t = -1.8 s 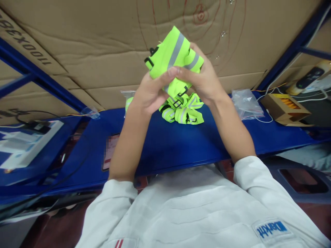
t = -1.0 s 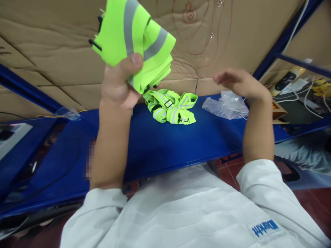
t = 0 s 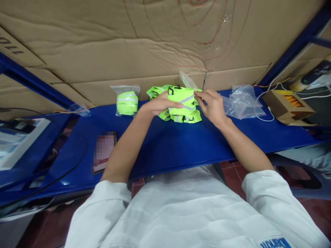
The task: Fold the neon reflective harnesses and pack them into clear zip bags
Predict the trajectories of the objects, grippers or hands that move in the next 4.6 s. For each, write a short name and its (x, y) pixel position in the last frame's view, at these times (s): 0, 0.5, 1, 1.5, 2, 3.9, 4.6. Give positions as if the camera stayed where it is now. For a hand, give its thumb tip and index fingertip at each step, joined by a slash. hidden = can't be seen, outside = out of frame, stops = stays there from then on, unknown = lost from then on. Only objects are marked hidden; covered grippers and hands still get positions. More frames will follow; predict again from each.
neon reflective harness: (181, 99) (183, 98) (182, 95) (184, 93) (183, 93) (178, 99) (167, 104)
clear zip bag: (189, 83) (204, 77) (203, 78) (198, 87) (195, 84) (181, 88) (174, 92)
left hand: (185, 109)/(187, 99) (187, 107)/(188, 100) (189, 99)/(187, 94) (193, 95)/(187, 90) (190, 91)/(187, 90) (185, 99)/(169, 90) (174, 103)/(163, 94)
right hand: (196, 98)/(192, 96) (197, 97)/(195, 100) (198, 99)/(194, 98) (194, 103)/(195, 102) (192, 101)/(194, 100) (193, 103)/(193, 104) (179, 113)/(182, 108)

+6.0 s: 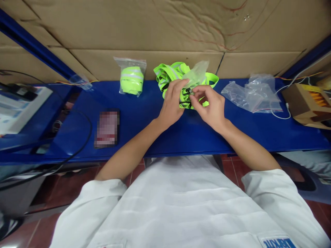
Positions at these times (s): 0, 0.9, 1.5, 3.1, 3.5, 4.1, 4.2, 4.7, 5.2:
neon reflective harness: (187, 93) (190, 92) (188, 91) (189, 91) (192, 90) (195, 88) (195, 88) (192, 85) (191, 89)
clear zip bag: (195, 77) (195, 81) (190, 71) (180, 61) (187, 63) (186, 67) (186, 68) (186, 63) (180, 70)
left hand: (192, 103)/(188, 84) (191, 109)/(196, 96) (193, 103)/(194, 94) (187, 93)/(187, 96) (181, 88)/(181, 85) (181, 98)/(182, 99) (180, 99)/(181, 100) (178, 94)/(177, 98) (183, 100)/(182, 103)
right hand: (191, 97)/(192, 94) (196, 93)/(198, 96) (193, 101)/(196, 101) (191, 94)/(197, 87) unknown

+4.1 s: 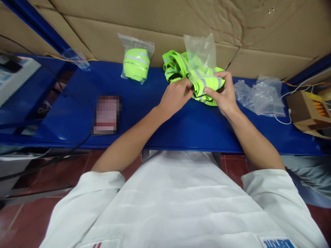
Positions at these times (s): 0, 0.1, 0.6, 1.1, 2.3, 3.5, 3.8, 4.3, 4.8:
neon reflective harness: (205, 83) (205, 83) (204, 79) (202, 83) (204, 86) (203, 90) (200, 91) (192, 92) (188, 95)
clear zip bag: (200, 58) (199, 59) (201, 52) (194, 60) (195, 70) (192, 79) (190, 81) (181, 78) (180, 83)
smartphone: (107, 114) (107, 114) (107, 114) (107, 114) (107, 114) (107, 109) (119, 97) stops
left hand: (189, 92)/(190, 92) (188, 92)/(189, 93) (188, 86)/(186, 90) (192, 93)/(190, 97) (200, 94)/(199, 96) (123, 114)/(99, 93) (131, 102)/(112, 83) (182, 113)/(177, 111) (177, 103)/(174, 108)
right hand: (203, 93)/(213, 77) (204, 93)/(213, 77) (202, 90)/(211, 77) (196, 96)/(203, 80) (200, 87)/(207, 83) (200, 91)/(205, 84) (200, 91)/(204, 85) (192, 91)/(196, 87) (185, 104)/(191, 89)

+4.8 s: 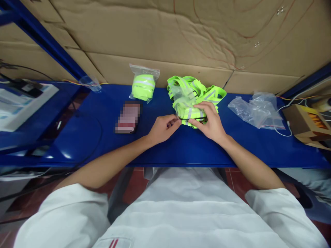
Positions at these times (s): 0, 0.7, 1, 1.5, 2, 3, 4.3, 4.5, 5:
neon reflective harness: (191, 113) (189, 116) (188, 119) (190, 117) (184, 114) (183, 138) stops
clear zip bag: (184, 103) (181, 105) (181, 109) (190, 112) (183, 112) (183, 131) stops
left hand: (181, 120)/(179, 125) (179, 121)/(176, 128) (181, 127)/(178, 133) (192, 134)/(182, 135) (185, 129)/(182, 135) (175, 113)/(182, 116) (174, 108)/(178, 114) (180, 115)/(178, 113) (178, 112)/(178, 114)
right hand: (189, 121)/(193, 108) (188, 118)/(195, 114) (185, 125)/(192, 120) (191, 116)/(200, 119) (184, 120)/(189, 114) (199, 120)/(198, 119) (198, 117)/(201, 115) (203, 111)/(203, 114) (205, 110)/(205, 113)

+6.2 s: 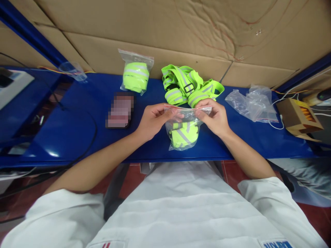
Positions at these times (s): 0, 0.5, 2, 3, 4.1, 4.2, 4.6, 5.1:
neon reflective harness: (184, 134) (185, 135) (185, 136) (188, 135) (151, 83) (151, 83) (153, 81) (149, 86)
clear zip bag: (184, 127) (186, 129) (186, 131) (187, 129) (150, 75) (151, 75) (154, 74) (143, 79)
neon reflective harness: hidden hidden hidden hidden (214, 105) (214, 105) (214, 105) (202, 117)
left hand: (179, 109)/(181, 111) (182, 112)/(182, 112) (185, 120)/(181, 115) (180, 112)/(182, 112) (139, 42)/(140, 58) unknown
right hand: (193, 111)/(196, 112) (189, 113)/(193, 113) (187, 116)/(187, 116) (201, 106)/(187, 108) (177, 94)/(177, 85) (187, 90)/(185, 82) (217, 115)/(219, 95) (206, 113)/(201, 107)

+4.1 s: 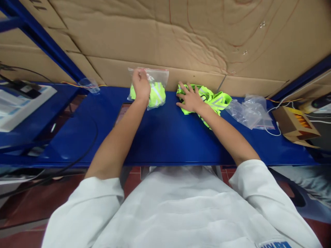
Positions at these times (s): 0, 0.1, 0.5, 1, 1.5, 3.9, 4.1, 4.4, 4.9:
clear zip bag: (154, 88) (155, 88) (157, 87) (148, 92) stops
neon reflective harness: (207, 112) (207, 112) (207, 112) (199, 124) (187, 121) (238, 107) (215, 111) stops
right hand: (177, 104)/(177, 96) (186, 100)/(184, 93) (214, 122)/(215, 104) (202, 120)/(198, 115) (191, 139)/(190, 114) unknown

